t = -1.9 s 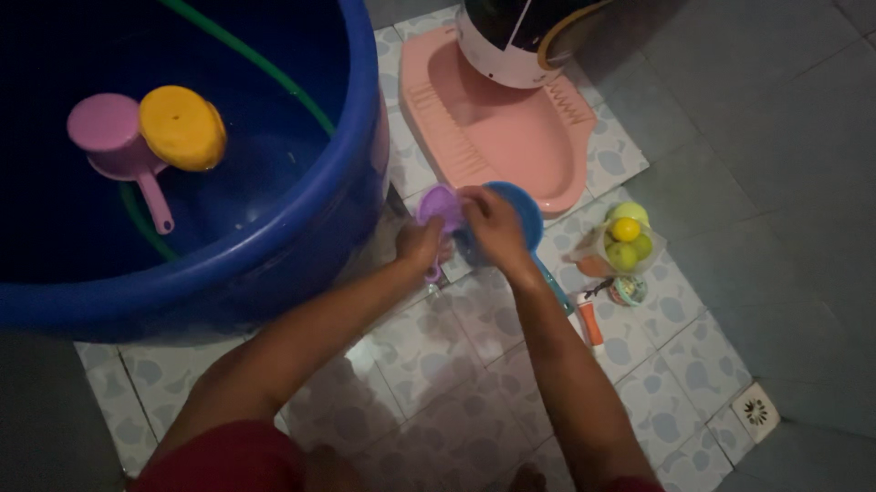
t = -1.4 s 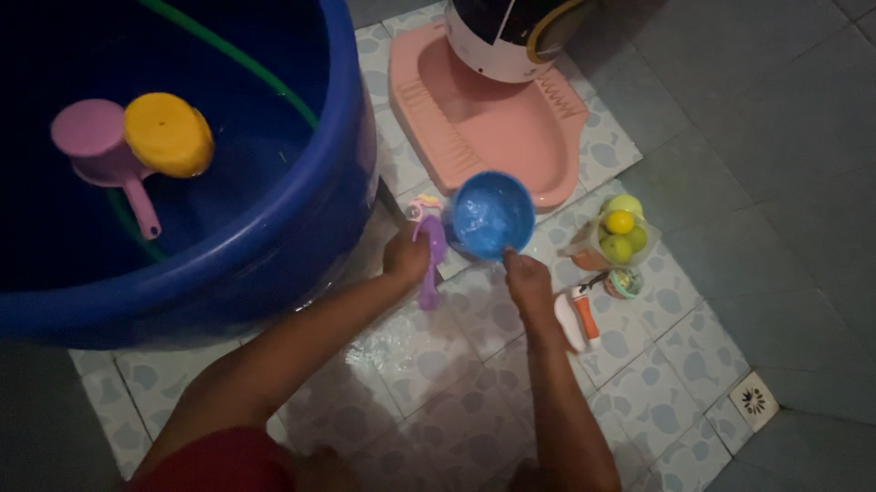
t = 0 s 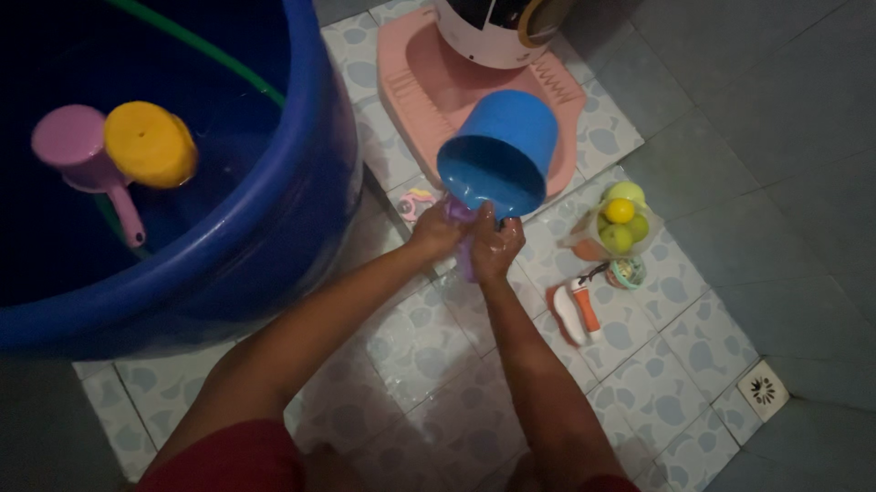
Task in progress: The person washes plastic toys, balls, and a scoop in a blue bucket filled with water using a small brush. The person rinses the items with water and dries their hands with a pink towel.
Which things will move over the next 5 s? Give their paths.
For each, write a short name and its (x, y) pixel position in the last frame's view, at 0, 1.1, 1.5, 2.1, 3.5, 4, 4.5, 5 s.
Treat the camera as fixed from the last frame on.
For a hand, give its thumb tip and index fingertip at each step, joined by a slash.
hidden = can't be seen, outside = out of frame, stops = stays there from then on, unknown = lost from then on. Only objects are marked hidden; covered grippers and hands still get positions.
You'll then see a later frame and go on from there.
small purple toy scoop: (461, 225) (404, 184) (423, 165) stops
blue water dipper: (498, 159) (541, 166) (535, 122) (11, 67) outside (595, 145) (562, 195) (610, 176)
left hand: (473, 218)/(462, 206) (408, 149)/(385, 158) (437, 195)/(429, 191) (417, 243)/(410, 238) (405, 242)/(404, 240) (440, 241)/(442, 240) (519, 237)/(515, 236) (617, 247)/(614, 228)
right hand: (487, 204)/(488, 204) (521, 214)/(528, 212) (525, 178)/(531, 172) (181, 55)/(166, 26) outside (642, 184)/(640, 201) (523, 247)/(513, 251) (657, 219)/(682, 199)

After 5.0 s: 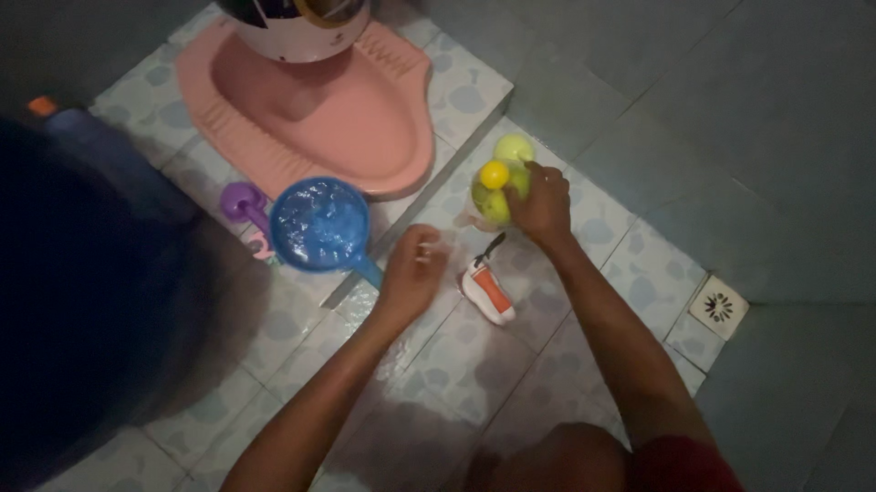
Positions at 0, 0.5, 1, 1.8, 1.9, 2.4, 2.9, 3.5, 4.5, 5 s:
clear plastic container of balls: (495, 195) (492, 202) (502, 199) (470, 190) (471, 189) (470, 182) (485, 176) (482, 209) (487, 212) (486, 216)
green tennis ball: (497, 206) (496, 214) (521, 199) hidden hidden hidden hidden (488, 220) (549, 190) (521, 204)
left hand: (444, 252)/(439, 233) (480, 226)/(480, 213) (515, 188)/(507, 180) (527, 188)/(528, 173) (525, 186)/(525, 177) (526, 185)/(529, 180) (520, 190)/(522, 169) (472, 237)/(462, 227) (479, 244)/(450, 218) (472, 235)/(448, 205)
right hand: (506, 194)/(526, 165) (513, 200)/(516, 168) (541, 176)/(522, 162) (530, 185)/(494, 170) (530, 183)/(493, 169) (531, 179)/(494, 165) (542, 176)/(534, 158) (502, 203)/(492, 193) (546, 189)/(550, 179) (513, 213)/(526, 186)

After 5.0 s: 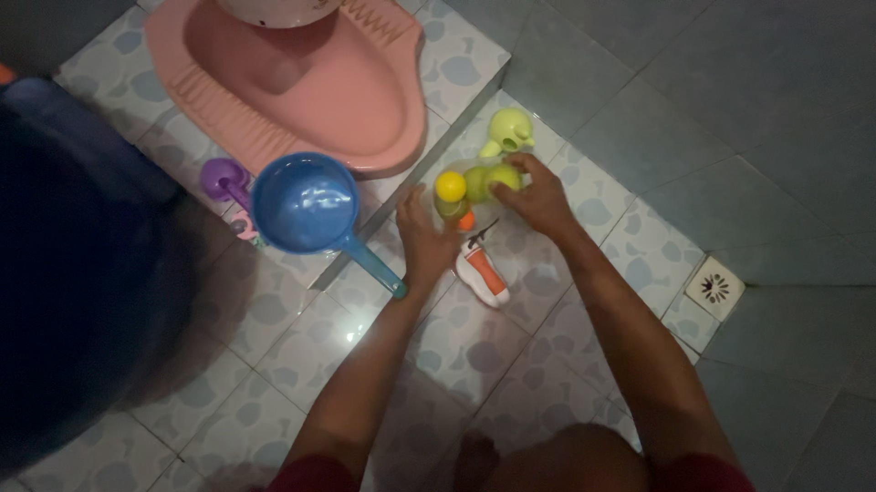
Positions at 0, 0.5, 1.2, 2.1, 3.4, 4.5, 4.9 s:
clear plastic container of balls: (467, 197) (465, 200) (464, 200) (475, 195) (476, 191) (497, 174) (475, 168)
green tennis ball: (502, 182) (475, 211) (470, 213) (472, 208) (478, 206) (506, 192) (482, 185)
pink and mint lattice rattle ball: (539, 209) (539, 209) (539, 209) (539, 209) (557, 177) (559, 157) (598, 117)
left hand: (453, 217)/(425, 187) (452, 221)/(433, 203) (455, 215)/(432, 200) (463, 219)/(440, 196) (448, 219)/(441, 203) (488, 217)/(485, 222) (453, 213)/(450, 213)
right hand: (494, 192)/(506, 163) (469, 220)/(477, 189) (470, 220)/(480, 198) (460, 217)/(479, 190) (547, 186)/(572, 169) (562, 164)/(563, 139) (650, 122)/(585, 98)

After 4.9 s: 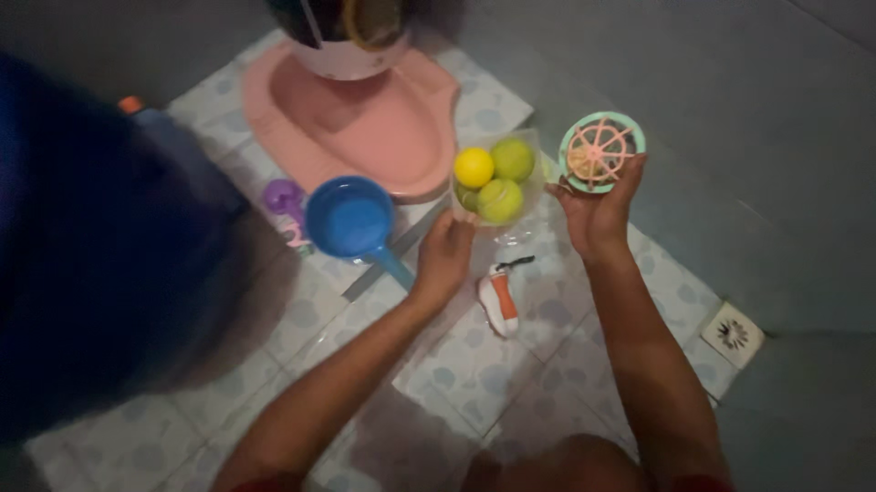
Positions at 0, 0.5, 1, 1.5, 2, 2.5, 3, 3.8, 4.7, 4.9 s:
clear plastic container of balls: (494, 182) outside outside outside outside outside outside hidden hidden hidden
green tennis ball: (500, 201) (73, 182) outside outside outside outside hidden hidden hidden hidden
pink and mint lattice rattle ball: (601, 152) (261, 109) outside outside outside outside outside (287, 247) (290, 266) (275, 260)
left hand: (472, 219)/(470, 221) outside/(21, 240) outside outside outside outside outside (279, 234)/(290, 221) (266, 253)/(294, 238) (252, 251)/(282, 232)
right hand: (646, 159)/(593, 138) (365, 84)/(285, 79) outside outside outside outside outside (392, 181)/(376, 200) (457, 247)/(487, 229) (462, 293)/(489, 252)

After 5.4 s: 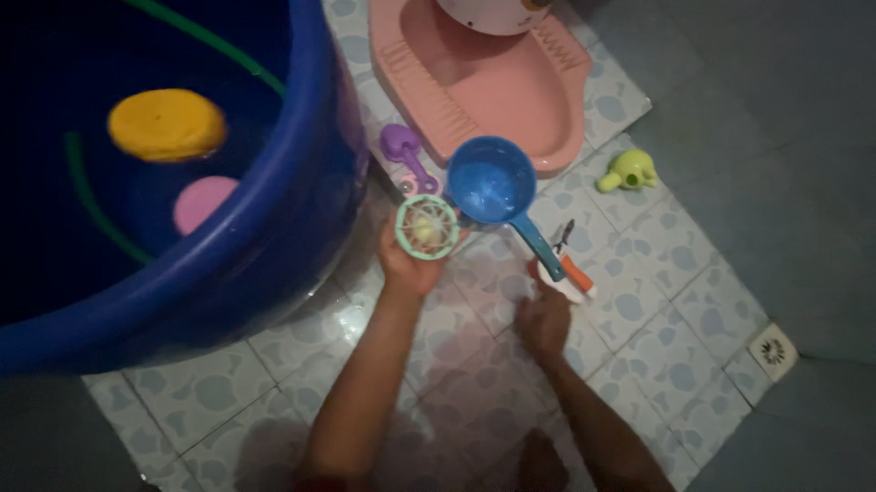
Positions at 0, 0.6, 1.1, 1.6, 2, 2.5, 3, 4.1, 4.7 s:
pink and mint lattice rattle ball: (427, 227) (418, 233) (432, 231) (438, 239) (417, 231) (436, 242) (413, 221) (404, 210) (415, 209)
orange and white scrub brush: (565, 277) (564, 274) (567, 279) (599, 208) (463, 251) (500, 202) (463, 276) (460, 251) (472, 243)
left hand: (389, 215)/(424, 199) (381, 222)/(410, 203) (397, 216)/(428, 202) (421, 220)/(429, 206) (418, 214)/(421, 208) (424, 227)/(427, 219) (397, 201)/(399, 196) (414, 194)/(415, 193) (414, 198)/(415, 195)
right hand: (525, 300)/(539, 284) (530, 290)/(539, 275) (539, 279)/(558, 261) (578, 211)/(608, 187) (432, 249)/(455, 208) (482, 198)/(499, 172) (448, 275)/(473, 228) (436, 259)/(462, 214) (447, 252)/(474, 208)

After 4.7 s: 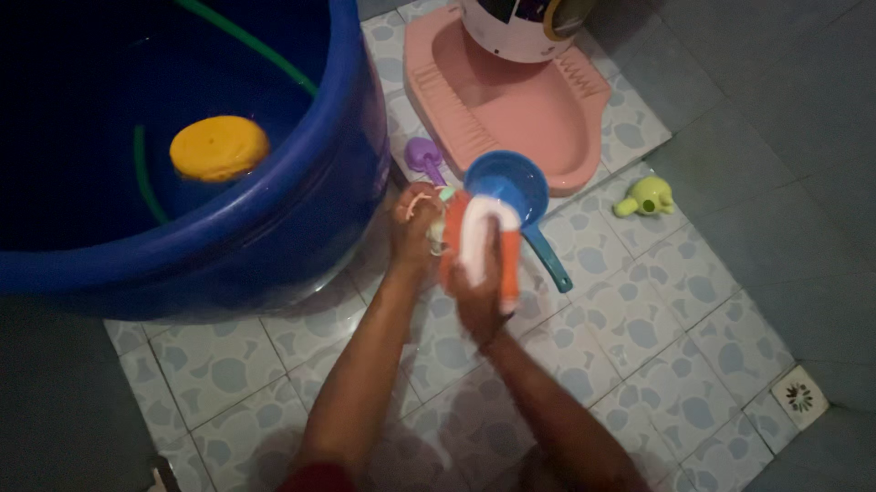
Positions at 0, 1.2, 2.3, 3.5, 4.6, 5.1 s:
pink and mint lattice rattle ball: (433, 219) (439, 229) (447, 227) (496, 189) (430, 224) (426, 222)
orange and white scrub brush: (483, 249) (491, 229) (512, 234) (596, 226) (444, 303) (430, 316)
left hand: (432, 209)/(434, 206) (425, 213)/(434, 209) (429, 219)/(447, 209) (506, 214)/(475, 142) (405, 210)/(427, 207) (404, 200)/(421, 200)
right hand: (459, 262)/(489, 223) (469, 237)/(497, 204) (504, 242)/(510, 206) (570, 234)/(607, 187) (436, 330)/(448, 288) (430, 356)/(441, 347)

